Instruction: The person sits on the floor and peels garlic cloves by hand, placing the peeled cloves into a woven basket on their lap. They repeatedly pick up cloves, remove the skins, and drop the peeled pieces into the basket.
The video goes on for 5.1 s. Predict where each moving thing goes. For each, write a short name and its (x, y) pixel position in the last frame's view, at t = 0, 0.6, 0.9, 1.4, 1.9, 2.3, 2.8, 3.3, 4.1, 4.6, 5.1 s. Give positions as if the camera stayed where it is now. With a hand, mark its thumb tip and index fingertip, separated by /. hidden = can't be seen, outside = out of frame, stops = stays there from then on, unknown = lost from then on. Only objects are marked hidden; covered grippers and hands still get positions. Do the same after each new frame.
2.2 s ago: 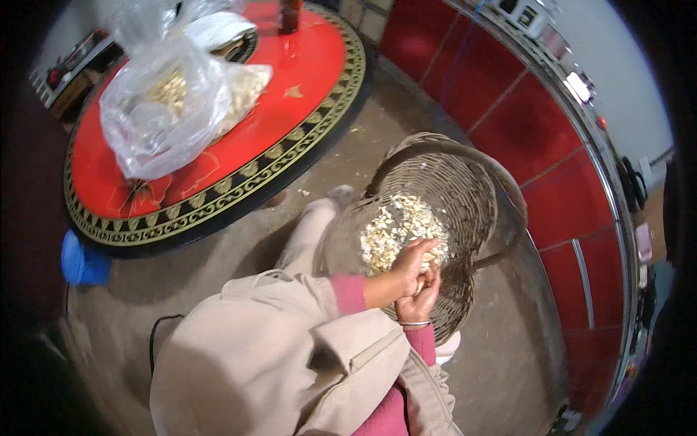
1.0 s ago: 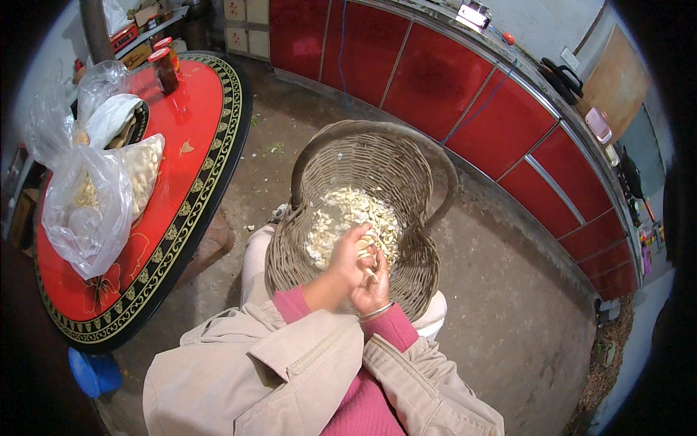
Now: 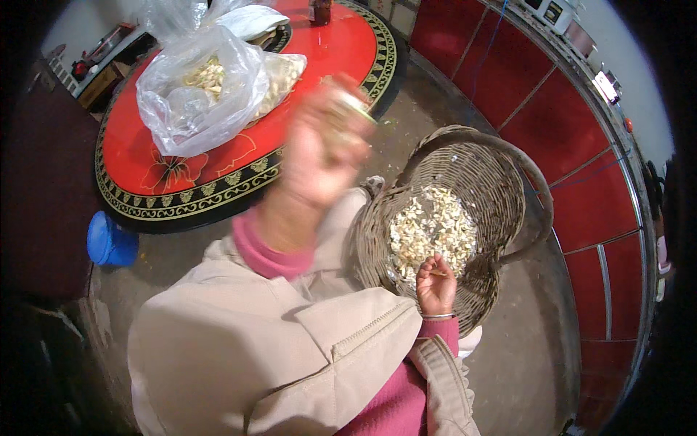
open clear plastic bag of garlic: (200, 93) (200, 93) (200, 93) (200, 93) (200, 93) (210, 84) (205, 82) (203, 76) (205, 44) (205, 52) (198, 56)
handful of garlic cloves: (342, 120) (210, 64) hidden hidden hidden hidden hidden hidden hidden hidden hidden
left hand: (323, 98)/(339, 92) (217, 36)/(207, 39) (198, 43)/(203, 40) (413, 226)/(421, 238) (196, 77)/(203, 66) (227, 77)/(224, 63) (196, 76)/(185, 58) (207, 91)/(211, 75) (199, 59)/(198, 50) (199, 96)/(197, 65) (222, 69)/(232, 31)
right hand: (442, 260)/(438, 257) (443, 258)/(437, 256) (448, 255)/(437, 249) (447, 237)/(427, 223) (457, 249)/(452, 242) (442, 250)/(439, 245) (436, 253)/(431, 249) (434, 253)/(429, 251) (424, 258)/(419, 255) (419, 259)/(415, 255) (450, 261)/(444, 260)

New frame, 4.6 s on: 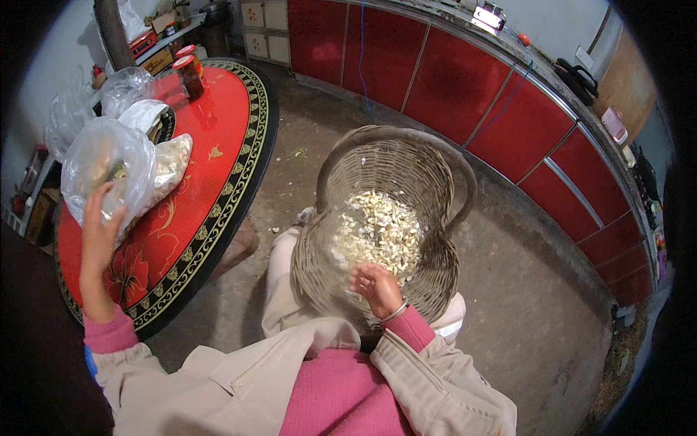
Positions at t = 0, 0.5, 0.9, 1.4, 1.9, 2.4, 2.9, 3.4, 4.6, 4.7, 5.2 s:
left hand: (119, 213)/(107, 187) (122, 192)/(116, 158) (348, 247)/(353, 233) (359, 219)/(368, 215) (352, 216)/(350, 213) (395, 224)/(396, 225) (382, 216)/(384, 212) (356, 204)/(359, 200) (362, 206)/(363, 205) (362, 212)/(362, 210) (370, 216)/(368, 213)
right hand: (364, 269)/(360, 266) (393, 256)/(387, 258) (422, 240)/(419, 236) (415, 246)/(412, 242) (415, 247)/(410, 244) (416, 246)/(403, 245) (416, 247)/(407, 247) (416, 246)/(408, 244) (419, 242)/(407, 244) (415, 244)/(406, 245) (405, 251)/(399, 246)

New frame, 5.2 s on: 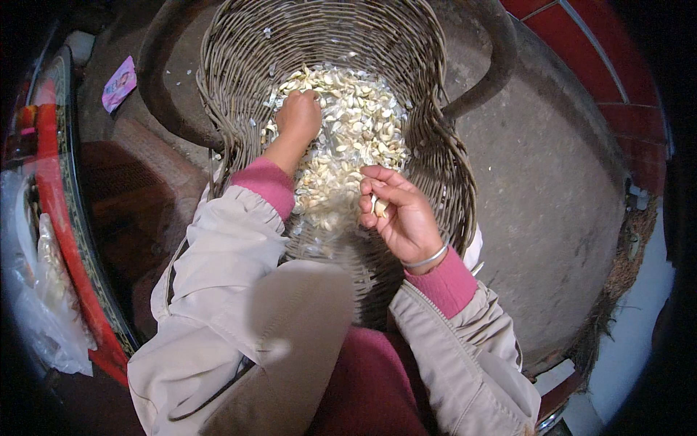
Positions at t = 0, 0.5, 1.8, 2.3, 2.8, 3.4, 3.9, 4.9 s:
handful of garlic cloves: (379, 206) (378, 204) (395, 192) (400, 196) (411, 177) (421, 172) (407, 181) (380, 202)
left hand: (316, 104)/(313, 99) (328, 108)/(323, 103) (350, 83)/(349, 78) (337, 104)/(334, 94) (361, 115)/(358, 95) (312, 193)/(323, 174) (303, 169)/(309, 151) (310, 195)/(328, 143)
right hand: (377, 182)/(365, 170) (379, 180)/(368, 172) (410, 165)/(390, 169) (415, 164)/(401, 176) (428, 154)/(409, 144) (429, 148)/(421, 141) (408, 152)/(394, 142) (378, 170)/(370, 162)

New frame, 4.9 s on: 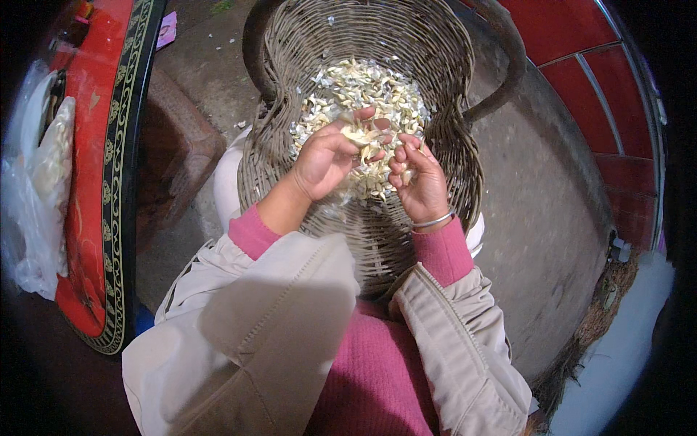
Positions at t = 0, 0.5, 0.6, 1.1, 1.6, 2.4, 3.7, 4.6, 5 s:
handful of garlic cloves: (406, 172) (402, 173) (401, 174) (392, 172) (399, 173) (407, 169) (391, 177) (411, 172) (434, 159)
clump of garlic skins and cloves: (364, 141) (368, 144) (369, 146) (361, 144) (365, 147) (365, 146) (363, 156) hidden hidden
left hand: (354, 147)/(376, 112) (358, 146)/(375, 117) (355, 131)/(376, 117) (340, 112)/(377, 119) (347, 128)/(367, 114) (361, 142)/(373, 118) (376, 163)/(383, 153) (350, 157)/(352, 150) (362, 102)/(362, 97)
right hand: (410, 144)/(404, 138) (399, 146)/(391, 139) (396, 147)/(387, 139) (377, 156)/(375, 146) (390, 149)/(388, 144) (402, 144)/(398, 142) (393, 145)/(380, 152) (412, 140)/(397, 130) (441, 127)/(430, 120)

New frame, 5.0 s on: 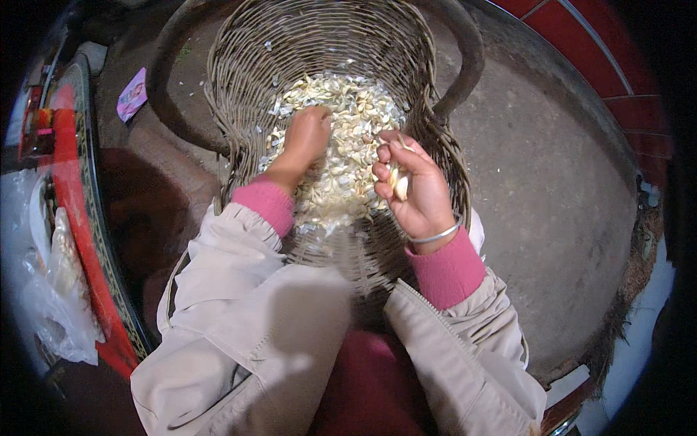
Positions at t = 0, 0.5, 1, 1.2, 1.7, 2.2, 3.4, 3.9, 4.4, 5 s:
handful of garlic cloves: (399, 181) (408, 172) (407, 173) (408, 175) (403, 176) (364, 189) (294, 232) (58, 325) hidden hidden
left hand: (328, 121)/(327, 114) (328, 108)/(326, 105) (350, 97)/(348, 92) (346, 110)/(345, 107) (354, 110)/(352, 101) (324, 162)/(331, 149) (277, 211)/(299, 202) (45, 329)/(43, 314) (35, 296)/(33, 290) (236, 268)/(240, 252)
right hand: (398, 141)/(385, 136) (422, 138)/(402, 139) (420, 137)/(397, 134) (417, 140)/(399, 140) (411, 140)/(396, 137) (377, 153)/(355, 159) (397, 184)/(393, 167) (389, 179)/(385, 167) (385, 183)/(382, 173) (459, 184)/(471, 166)

